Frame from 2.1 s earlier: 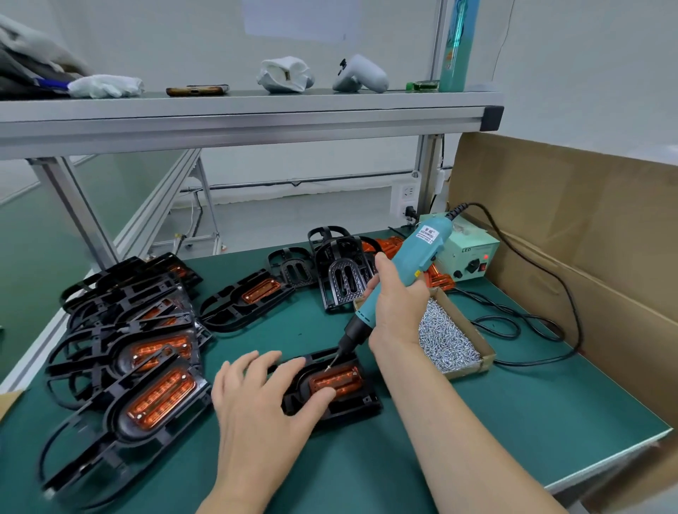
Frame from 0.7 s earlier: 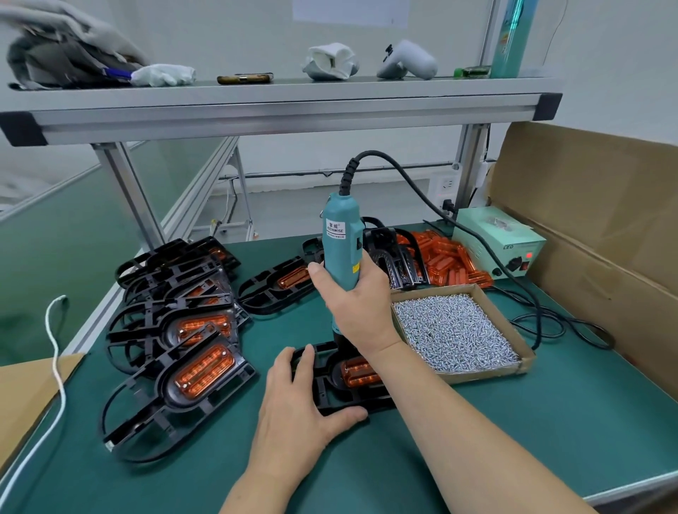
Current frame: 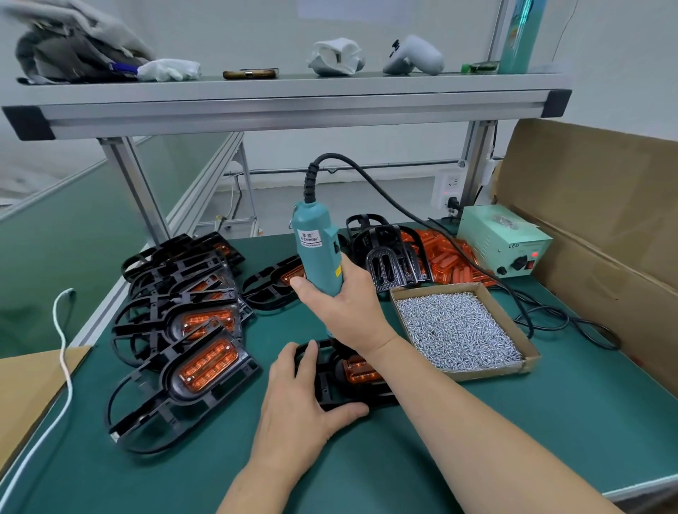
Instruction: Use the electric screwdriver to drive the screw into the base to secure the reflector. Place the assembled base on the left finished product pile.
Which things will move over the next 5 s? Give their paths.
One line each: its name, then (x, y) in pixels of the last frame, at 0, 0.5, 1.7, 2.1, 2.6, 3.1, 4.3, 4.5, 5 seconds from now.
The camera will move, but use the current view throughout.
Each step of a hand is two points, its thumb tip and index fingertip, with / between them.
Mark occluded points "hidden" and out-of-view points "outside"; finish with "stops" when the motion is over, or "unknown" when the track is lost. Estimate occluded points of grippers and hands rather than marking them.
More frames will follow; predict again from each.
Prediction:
teal electric screwdriver: (320, 262) (321, 265) (480, 311) stops
black plastic base with orange reflector: (339, 379) (337, 380) (341, 366) (325, 347) (296, 282) (302, 292) (307, 303) stops
black plastic base: (331, 251) (331, 251) (331, 251) (331, 251) (331, 251) (331, 251) (327, 245) (328, 248) (318, 244)
left hand: (365, 403)/(310, 332) (365, 403)/(310, 331) (362, 392)/(300, 327) (351, 369)/(282, 315) (320, 298)/(258, 268) (337, 302)/(296, 259) (349, 271)/(340, 275) (335, 273)/(338, 265) (328, 266)/(344, 243)
right hand: (293, 277)/(315, 283) (295, 284)/(314, 287) (475, 289)/(488, 308) (471, 290)/(485, 310) (470, 288)/(486, 310) (469, 287)/(483, 310) (470, 290)/(478, 310) stops

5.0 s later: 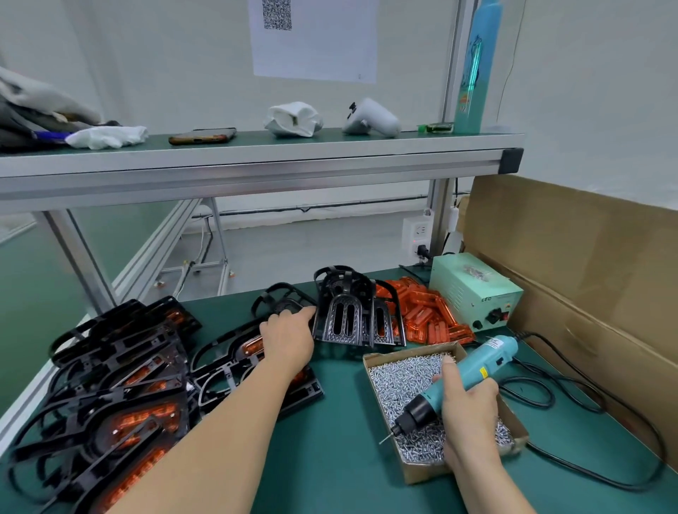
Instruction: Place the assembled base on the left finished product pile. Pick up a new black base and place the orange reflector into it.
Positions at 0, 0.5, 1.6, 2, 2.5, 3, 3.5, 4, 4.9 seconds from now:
black plastic base: (284, 304) (307, 298) (296, 319) (287, 411) (292, 487) (312, 497) (316, 481) (309, 485) (314, 491)
left hand: (296, 329)/(312, 302) (304, 331)/(321, 298) (244, 311)/(252, 295) (276, 344)/(285, 347) (327, 410)/(333, 418) (366, 436)/(359, 393) outside/(336, 415) (296, 468)/(276, 429) (287, 451)/(272, 419)
right hand: (446, 352)/(457, 374) (446, 352)/(457, 373) (450, 358)/(472, 377) (436, 363)/(495, 373) (439, 376)/(463, 344) (422, 379)/(411, 368) (423, 382)/(411, 368) (413, 355)/(412, 336) (436, 324)/(445, 314)

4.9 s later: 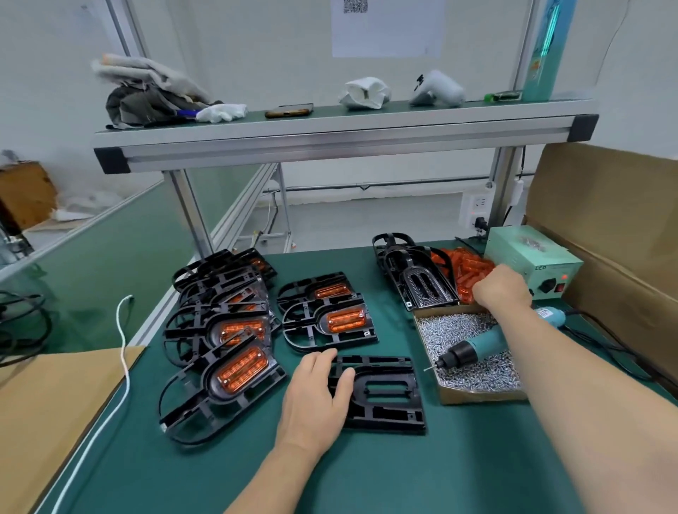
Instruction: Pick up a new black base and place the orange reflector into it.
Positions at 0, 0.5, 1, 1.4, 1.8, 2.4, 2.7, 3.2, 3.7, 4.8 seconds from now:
orange reflector: hidden (405, 337) (365, 359) (364, 357) (362, 358) (364, 357) (365, 358) (357, 356) (361, 358) (379, 389)
left hand: (345, 363)/(334, 342) (342, 363)/(341, 350) (358, 380)/(348, 358) (356, 377)/(346, 354) (353, 375)/(343, 353) (349, 379)/(340, 351) (348, 376)/(340, 345) (344, 374)/(332, 342) (347, 378)/(336, 342) (351, 388)/(362, 379)
right hand: (485, 288)/(495, 281) (420, 346)/(412, 338) (388, 369)/(375, 354) (386, 369)/(376, 352) (385, 369)/(380, 353) (397, 371)/(385, 342) (383, 371)/(383, 349) (379, 372)/(374, 365) (384, 376)/(376, 368) (407, 400)/(397, 406)

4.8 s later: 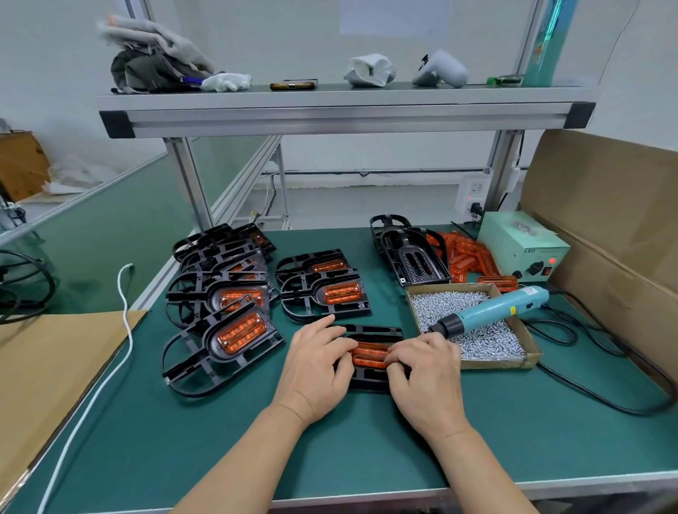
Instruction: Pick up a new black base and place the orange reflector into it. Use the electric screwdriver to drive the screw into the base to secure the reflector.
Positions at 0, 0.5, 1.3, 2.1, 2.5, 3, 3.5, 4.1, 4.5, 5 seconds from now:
teal electric screwdriver: (490, 311) (490, 311) (489, 311) (505, 304) (522, 315) (514, 308) (521, 300) (495, 290) (492, 289) (485, 293)
orange reflector: (371, 355) (373, 354) (390, 359) stops
left hand: (344, 352)/(354, 344) (348, 355)/(357, 348) (369, 360)/(371, 358) (385, 371)/(375, 359) (395, 338)/(394, 335) (445, 332)/(447, 333) (420, 323)/(418, 318) (398, 339)/(393, 333) (395, 339)/(392, 332) (388, 340)/(393, 340)
right hand: (396, 364)/(386, 369) (400, 360)/(394, 369) (468, 314)/(517, 309) (479, 297)/(504, 311) (509, 298)/(519, 317) (496, 290)/(505, 309) (499, 283)/(515, 291) (475, 264)/(484, 272) (474, 263)/(483, 270) (469, 270)/(475, 276)

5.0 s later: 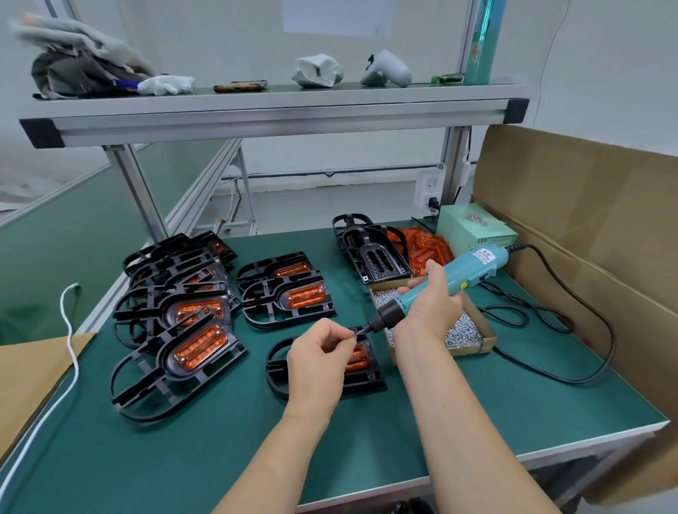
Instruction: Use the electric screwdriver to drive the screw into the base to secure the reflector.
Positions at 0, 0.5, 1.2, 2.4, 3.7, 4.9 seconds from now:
teal electric screwdriver: (441, 285) (439, 288) (437, 291) (434, 286) (433, 265) (394, 259)
small silver screw: (356, 335) (355, 336) (353, 339) hidden (366, 345) hidden
left hand: (352, 340)/(355, 339) (350, 344)/(361, 328) (348, 345)/(360, 326) (344, 344)/(352, 326) (358, 383)/(335, 379) (360, 380)/(333, 374)
right hand: (425, 263)/(432, 269) (421, 267)/(428, 270) (420, 271)/(427, 275) (412, 267)/(420, 273) (413, 250)/(422, 259) (365, 256)/(378, 266)

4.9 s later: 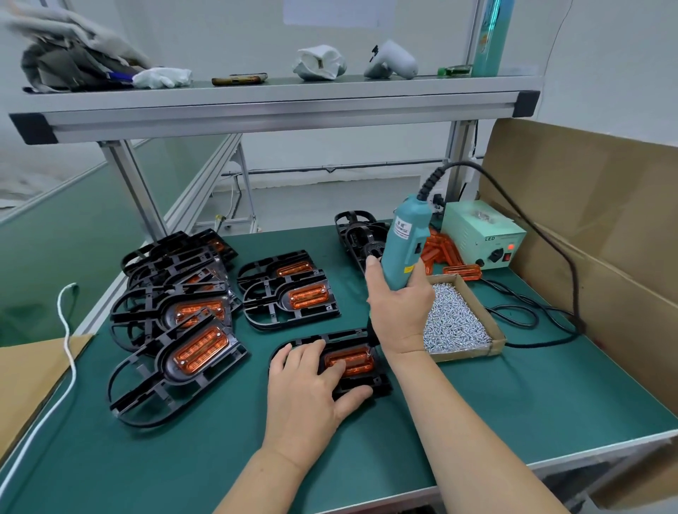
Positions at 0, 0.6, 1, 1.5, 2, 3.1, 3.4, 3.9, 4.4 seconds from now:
teal electric screwdriver: (400, 260) (417, 265) (420, 257) (472, 302) (462, 303) (466, 304) (455, 275) (412, 259) (410, 262)
left hand: (365, 385)/(336, 377) (364, 384)/(337, 376) (365, 385)/(337, 376) (365, 384)/(337, 375) (380, 340)/(385, 340) (368, 305)/(372, 308) (336, 376)/(342, 384) (340, 365)/(339, 375) (339, 365)/(338, 373)
right hand: (370, 256)/(383, 267) (387, 257)/(399, 267) (390, 246)/(401, 255) (462, 275)/(458, 284) (452, 278)/(452, 287) (452, 278)/(453, 285) (431, 258)/(441, 266) (382, 252)/(394, 260) (378, 254)/(390, 261)

